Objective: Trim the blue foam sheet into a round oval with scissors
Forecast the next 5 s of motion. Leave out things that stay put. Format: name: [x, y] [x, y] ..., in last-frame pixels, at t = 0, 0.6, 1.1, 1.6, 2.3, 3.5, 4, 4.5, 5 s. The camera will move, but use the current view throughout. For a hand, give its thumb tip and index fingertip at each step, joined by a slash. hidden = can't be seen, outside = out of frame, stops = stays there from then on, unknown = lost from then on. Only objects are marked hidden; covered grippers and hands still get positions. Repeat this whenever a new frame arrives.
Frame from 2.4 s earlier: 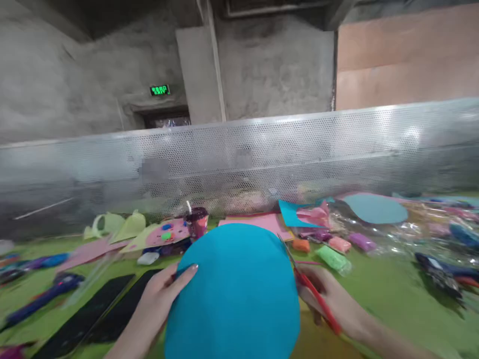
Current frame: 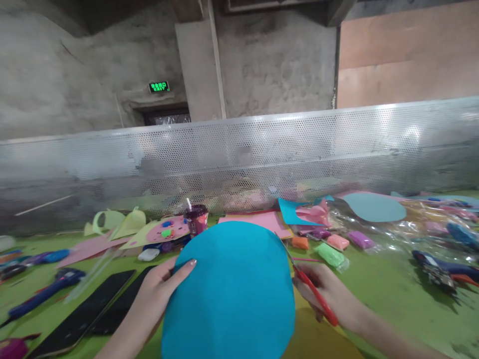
blue foam oval sheet: [229, 295] [225, 296] [224, 296] [226, 295] [202, 227] [236, 249] [240, 253] stops
red-handled scissors: [304, 279] [302, 278] [301, 277] [304, 277] [302, 267] [315, 260] [313, 264] stops
left hand: [195, 258]/[199, 252] [194, 257]/[197, 248] [193, 256]/[196, 249] [194, 259]/[196, 250] [197, 259]/[189, 242] [219, 280]/[222, 264] [218, 282]/[222, 269] stops
right hand: [287, 281]/[304, 290] [292, 283]/[305, 292] [291, 282]/[306, 292] [288, 282]/[302, 288] [285, 271]/[294, 274] [300, 260]/[307, 267] [299, 261]/[306, 274] stops

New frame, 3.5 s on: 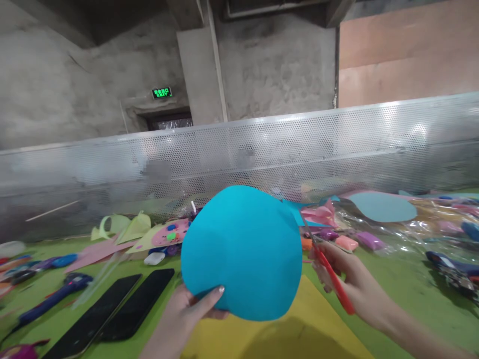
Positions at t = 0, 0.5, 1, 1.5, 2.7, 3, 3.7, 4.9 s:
left hand: [227, 285]/[228, 268] [226, 287]/[229, 273] [226, 288]/[229, 276] [226, 287]/[228, 275] [206, 267]/[211, 264] [211, 271]/[212, 262] [215, 274]/[219, 268] [208, 268]/[210, 261]
right hand: [309, 263]/[316, 270] [308, 264]/[316, 277] [309, 264]/[317, 279] [308, 264]/[317, 279] [309, 268]/[320, 284] [308, 267]/[316, 283] [305, 269]/[310, 282] [305, 270]/[312, 284]

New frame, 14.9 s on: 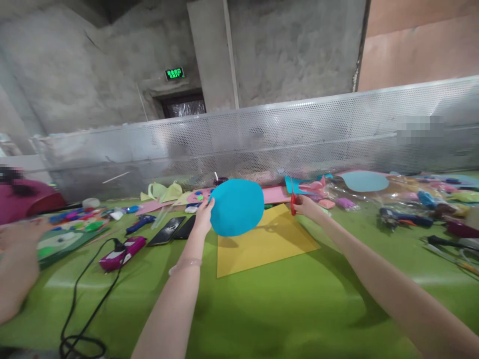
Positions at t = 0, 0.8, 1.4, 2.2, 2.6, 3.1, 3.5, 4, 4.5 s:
blue foam oval sheet: [237, 207] [260, 198] [252, 197] stops
red-handled scissors: hidden [297, 197] [291, 205] [290, 208] stops
left hand: [217, 197]/[218, 195] [237, 204]/[237, 205] [232, 200]/[232, 200] stops

